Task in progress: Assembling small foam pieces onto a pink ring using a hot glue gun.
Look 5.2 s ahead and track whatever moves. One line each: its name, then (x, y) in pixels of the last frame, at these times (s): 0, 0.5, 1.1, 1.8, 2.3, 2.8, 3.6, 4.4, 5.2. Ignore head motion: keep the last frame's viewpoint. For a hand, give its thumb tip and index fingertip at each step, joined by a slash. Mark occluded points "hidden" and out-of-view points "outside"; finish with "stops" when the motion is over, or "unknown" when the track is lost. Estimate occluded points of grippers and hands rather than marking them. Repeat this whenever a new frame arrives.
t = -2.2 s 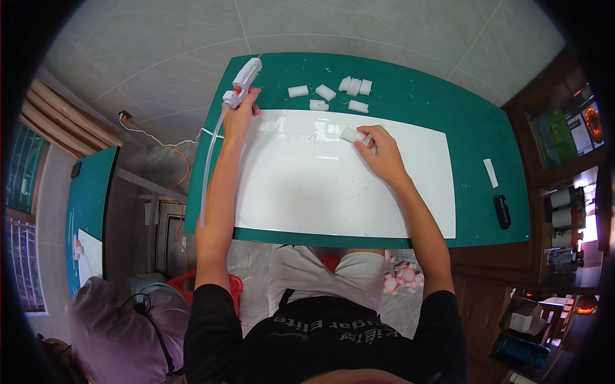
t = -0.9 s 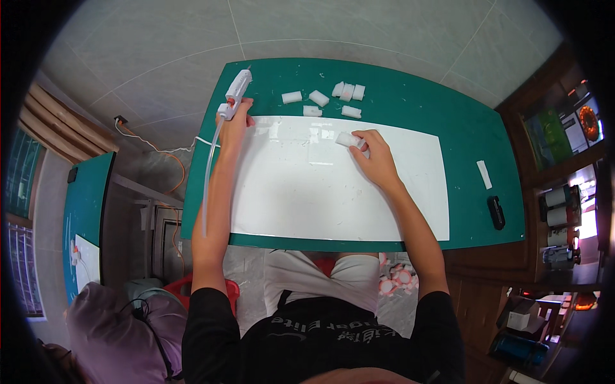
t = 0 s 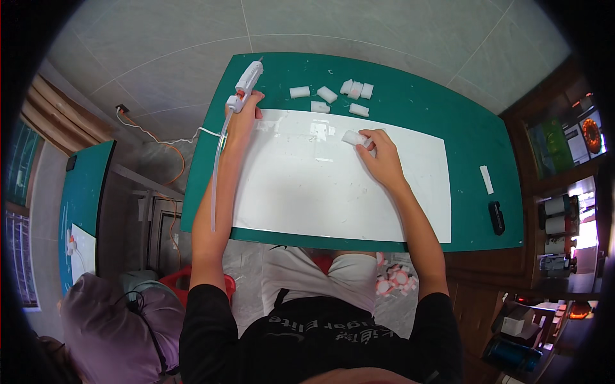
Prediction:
white hot glue gun: (246, 83) (247, 83) (249, 83) (248, 83) (248, 83) (249, 83) (249, 83) (290, 104) (308, 103)
left hand: (259, 94)/(261, 96) (261, 94)/(262, 96) (263, 94)/(263, 96) (262, 94)/(263, 96) (262, 95)/(261, 95) (263, 95)/(263, 96) (263, 95)/(262, 94) (282, 117)/(280, 105) (299, 114)/(297, 105)

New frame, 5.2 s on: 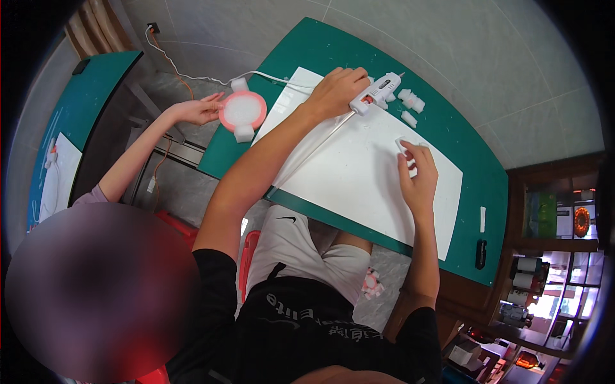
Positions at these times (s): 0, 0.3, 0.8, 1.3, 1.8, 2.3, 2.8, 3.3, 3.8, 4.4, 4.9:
white hot glue gun: (376, 92) (370, 97) (374, 100) (373, 99) (372, 99) (368, 94) (378, 120) (379, 122) stops
pink foam ring: (242, 110) (242, 110) (231, 111) (233, 106) (235, 67) (435, 107) (421, 126) (417, 126) stops
right hand: (402, 156)/(402, 143) (271, 131)/(263, 111) (224, 118)/(238, 89) (222, 129)/(234, 91) (224, 95)/(244, 55) (417, 119)/(448, 107) (411, 134)/(432, 127) (407, 137)/(429, 126) (407, 140)/(429, 128) unknown

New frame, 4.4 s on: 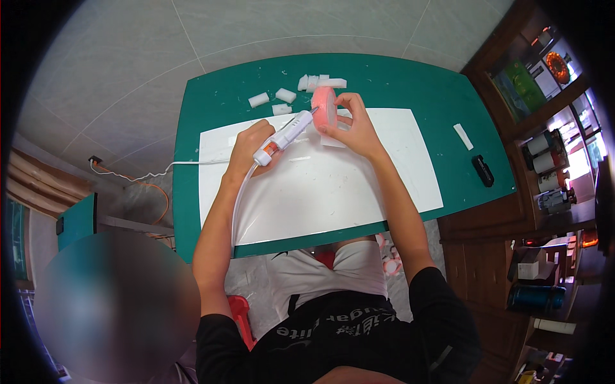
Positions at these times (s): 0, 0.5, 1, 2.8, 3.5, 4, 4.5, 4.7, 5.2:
white hot glue gun: (284, 136) (285, 136) (280, 131) (281, 152) stops
small white foam piece: (282, 109) (282, 109) (282, 109) (285, 93) (329, 97) (330, 101) stops
left hand: (277, 149)/(271, 140) (276, 148)/(270, 141) (275, 143)/(275, 129) (277, 104)/(277, 94) (318, 105)/(316, 99) stops

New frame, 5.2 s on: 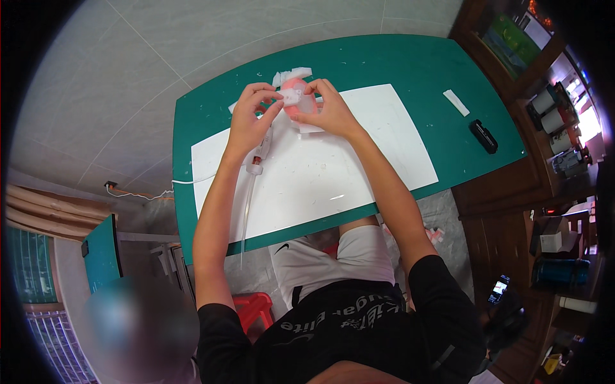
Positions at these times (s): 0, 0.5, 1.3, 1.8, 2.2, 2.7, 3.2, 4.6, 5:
pink foam ring: (299, 99) (299, 97) (302, 97) (305, 104) (310, 112) (321, 111) (331, 119) (334, 131) (336, 130)
small white foam piece: (291, 97) (291, 95) (288, 101) (288, 123) (291, 131) (297, 135) (316, 146) (332, 153) (334, 154)
left hand: (281, 105)/(280, 96) (280, 94)/(275, 92) (277, 100)/(276, 97) (283, 105)/(277, 93) (293, 114)/(280, 98) (295, 115)/(288, 102) (312, 128)/(304, 115) (234, 164)/(246, 146) (237, 160)/(246, 146)
right hand: (294, 118)/(307, 94) (295, 116)/(309, 92) (297, 117)/(309, 92) (302, 124)/(307, 104) (306, 136)/(312, 111) (351, 114)/(357, 93) (346, 120)/(344, 110) (346, 132)/(345, 117) (348, 132)/(345, 116)

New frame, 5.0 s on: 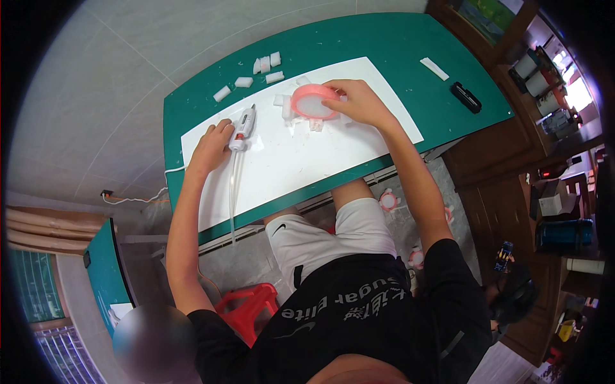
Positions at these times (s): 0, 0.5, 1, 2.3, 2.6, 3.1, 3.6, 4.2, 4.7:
white hot glue gun: (243, 128) (260, 108) (279, 115) (277, 121) (276, 126) (244, 142) (235, 140) (245, 142) (245, 142)
small white foam piece: (281, 100) (281, 100) (281, 100) (281, 100) (281, 100) (281, 100) (281, 100) (277, 98) (278, 85)
left hand: (224, 145)/(232, 130) (257, 126)/(249, 124) (273, 129)/(263, 124) (274, 136)/(263, 128) (273, 139)/(264, 129) (235, 155)/(236, 143) (223, 162)/(223, 137) (273, 106)/(283, 94) (264, 95)/(279, 81)

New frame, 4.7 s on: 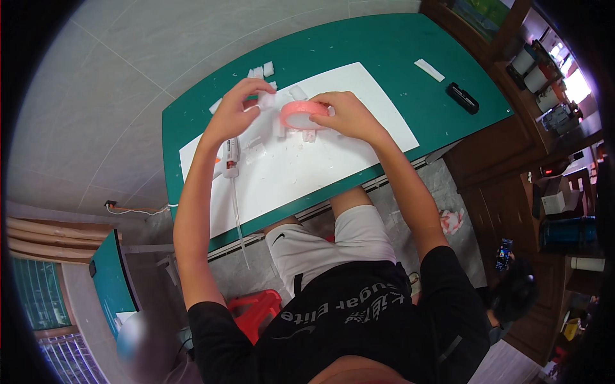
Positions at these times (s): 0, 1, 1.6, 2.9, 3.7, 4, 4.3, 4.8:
small white foam piece: (267, 100) (294, 111) (298, 110) stops
left hand: (257, 109)/(270, 94) (295, 123)/(297, 101) (301, 122)/(303, 101) (297, 106)/(301, 102) (300, 103)/(298, 85) stops
right hand: (315, 119)/(312, 106) (313, 120)/(312, 108) (315, 118)/(315, 107) (316, 98)/(306, 98) (305, 99)/(304, 95) (306, 102)/(303, 98) stops

